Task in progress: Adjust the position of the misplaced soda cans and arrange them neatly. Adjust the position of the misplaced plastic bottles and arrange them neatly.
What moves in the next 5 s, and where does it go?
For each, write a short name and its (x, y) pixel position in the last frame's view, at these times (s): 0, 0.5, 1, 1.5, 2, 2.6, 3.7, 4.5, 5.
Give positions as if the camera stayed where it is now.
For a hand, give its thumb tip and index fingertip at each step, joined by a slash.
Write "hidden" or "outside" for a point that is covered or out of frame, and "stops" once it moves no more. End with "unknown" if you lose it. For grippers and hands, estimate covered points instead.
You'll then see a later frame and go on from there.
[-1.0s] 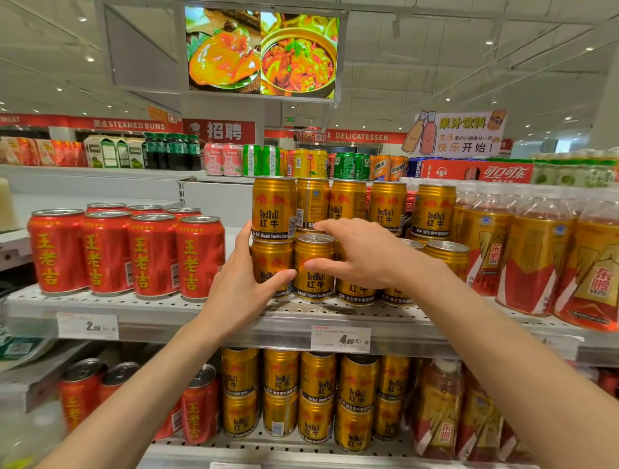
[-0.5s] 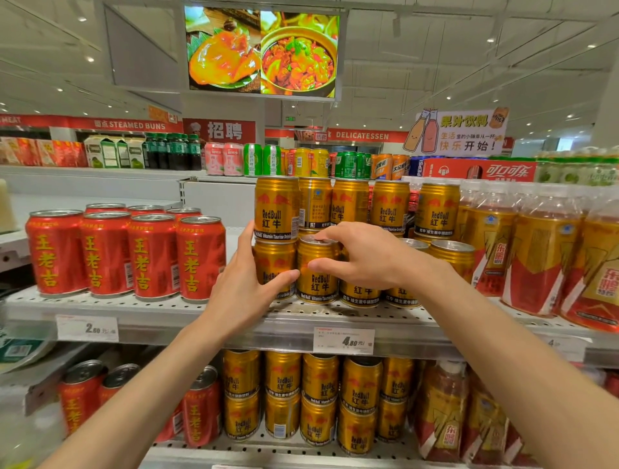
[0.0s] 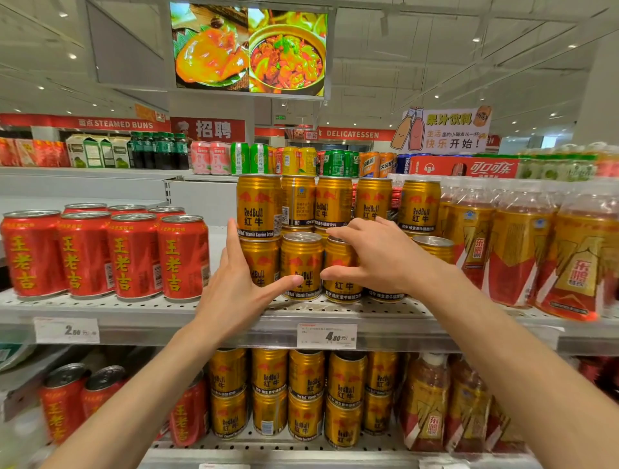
amber plastic energy drink bottle: (517, 250) (517, 250) (517, 250) (517, 250) (517, 250) (517, 250) (519, 245) (507, 247) (505, 246)
left hand: (305, 276)/(236, 210) (305, 278)/(237, 216) (301, 278)/(235, 219) (290, 371)/(284, 336) (396, 435)/(388, 409) (572, 421)/(562, 399) (557, 251)/(514, 197) (551, 251)/(503, 196) (546, 248)/(499, 184)
right hand: (317, 271)/(324, 225) (412, 277)/(452, 228) (413, 278)/(459, 231) (433, 388)/(443, 358) outside/(513, 445) outside (594, 281)/(601, 256) stops

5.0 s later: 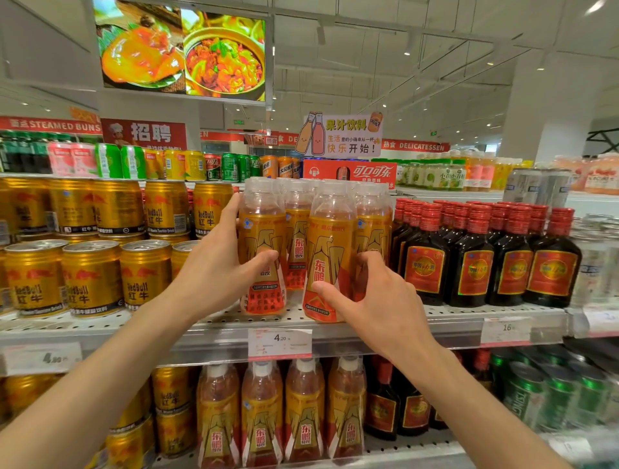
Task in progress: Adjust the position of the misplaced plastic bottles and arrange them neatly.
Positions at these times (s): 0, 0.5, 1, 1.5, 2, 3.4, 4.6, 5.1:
amber plastic energy drink bottle: (329, 253) (326, 254) (307, 248) stops
amber plastic energy drink bottle: (371, 242) (371, 242) (371, 242) (371, 242) (367, 246) (347, 248) stops
left hand: (280, 250)/(239, 184) (279, 265)/(232, 210) (282, 273)/(234, 219) (300, 279)/(227, 219) (311, 277)/(233, 216) (295, 271)/(239, 221) (311, 280)/(235, 219) (310, 279)/(232, 219)
right hand: (311, 282)/(353, 256) (315, 282)/(355, 251) (311, 271)/(335, 241) (311, 278)/(331, 247) (357, 283)/(392, 246) (293, 185)/(309, 170) (332, 277)/(372, 238) (332, 278)/(374, 237)

